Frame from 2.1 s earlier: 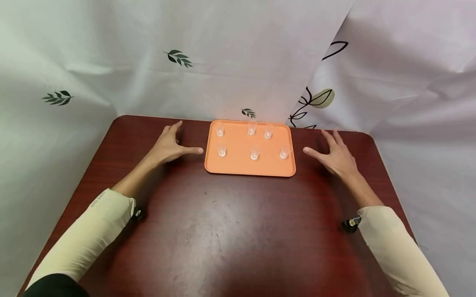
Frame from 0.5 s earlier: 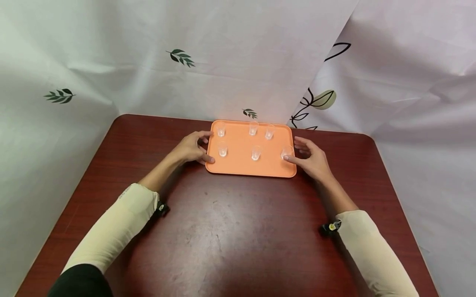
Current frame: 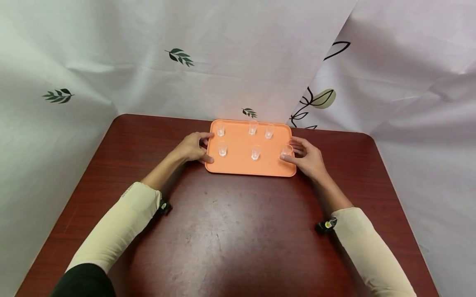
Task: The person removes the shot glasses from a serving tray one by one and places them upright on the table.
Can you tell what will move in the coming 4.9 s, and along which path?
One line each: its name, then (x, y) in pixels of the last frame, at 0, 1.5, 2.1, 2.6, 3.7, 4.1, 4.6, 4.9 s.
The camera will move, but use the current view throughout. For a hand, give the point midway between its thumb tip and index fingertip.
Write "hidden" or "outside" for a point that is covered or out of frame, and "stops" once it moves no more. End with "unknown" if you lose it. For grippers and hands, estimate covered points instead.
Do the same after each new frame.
clear shot glass: (286, 153) (300, 137) (304, 132) stops
right hand: (284, 147) (297, 134) (302, 126) (303, 125) (306, 129) (307, 134) (304, 138) (296, 136)

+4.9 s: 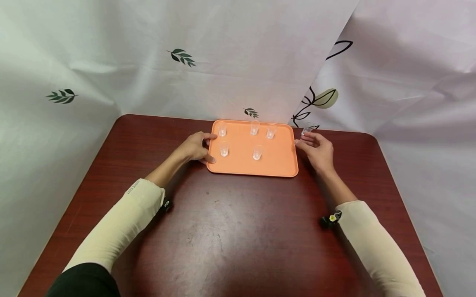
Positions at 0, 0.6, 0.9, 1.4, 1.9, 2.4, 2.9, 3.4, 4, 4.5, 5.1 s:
clear shot glass: (271, 133) (271, 133) (271, 133) (271, 131) (273, 132) (278, 136) (289, 137) (301, 138) (313, 140) (322, 138) (322, 134)
right hand: (298, 136) (279, 131) (273, 129) (268, 128) (267, 129) (274, 133) (286, 132) (299, 133) (313, 135) (321, 132) (323, 128)

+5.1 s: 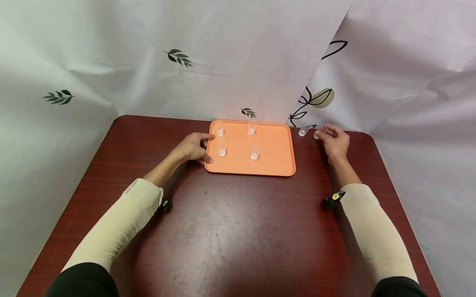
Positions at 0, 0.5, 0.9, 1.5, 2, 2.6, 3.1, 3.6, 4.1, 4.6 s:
right hand: (319, 128) (320, 128) (320, 129) (323, 135) (319, 140) (296, 144) (273, 147) (260, 152) (251, 150) (253, 150)

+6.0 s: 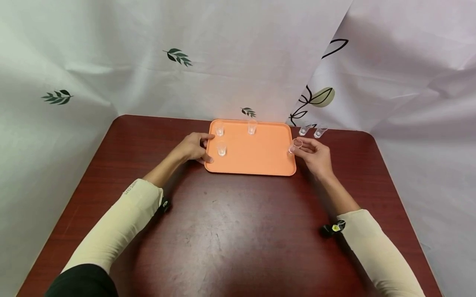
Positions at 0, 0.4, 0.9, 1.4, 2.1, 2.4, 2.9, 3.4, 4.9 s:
clear shot glass: (295, 147) (304, 146) (318, 142) (328, 141) (333, 136) stops
right hand: (292, 143) (302, 141) (317, 138) (328, 137) (334, 132) (335, 131) (336, 133) (337, 139) (292, 134)

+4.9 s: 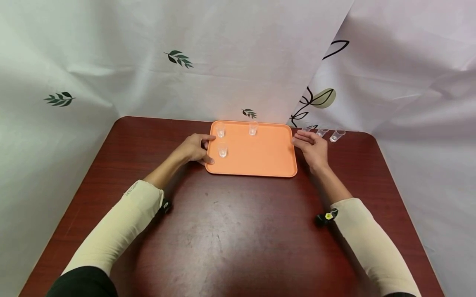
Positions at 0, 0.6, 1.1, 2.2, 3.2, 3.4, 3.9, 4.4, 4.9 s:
clear shot glass: (253, 130) (253, 130) (253, 130) (254, 130) (268, 137) (274, 138) (286, 142) (297, 144) (308, 143)
right hand: (293, 135) (275, 132) (262, 131) (250, 126) (264, 133) (270, 134) (283, 137) (295, 139) (307, 138)

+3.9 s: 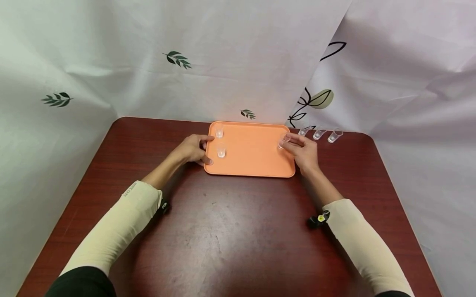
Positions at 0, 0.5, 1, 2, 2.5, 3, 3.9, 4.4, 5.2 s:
clear shot glass: (284, 143) (295, 145) (306, 144) (332, 150) (338, 150) stops
right hand: (281, 138) (293, 140) (305, 139) (333, 145) (339, 146) (340, 147) (340, 156) (325, 156) (297, 150)

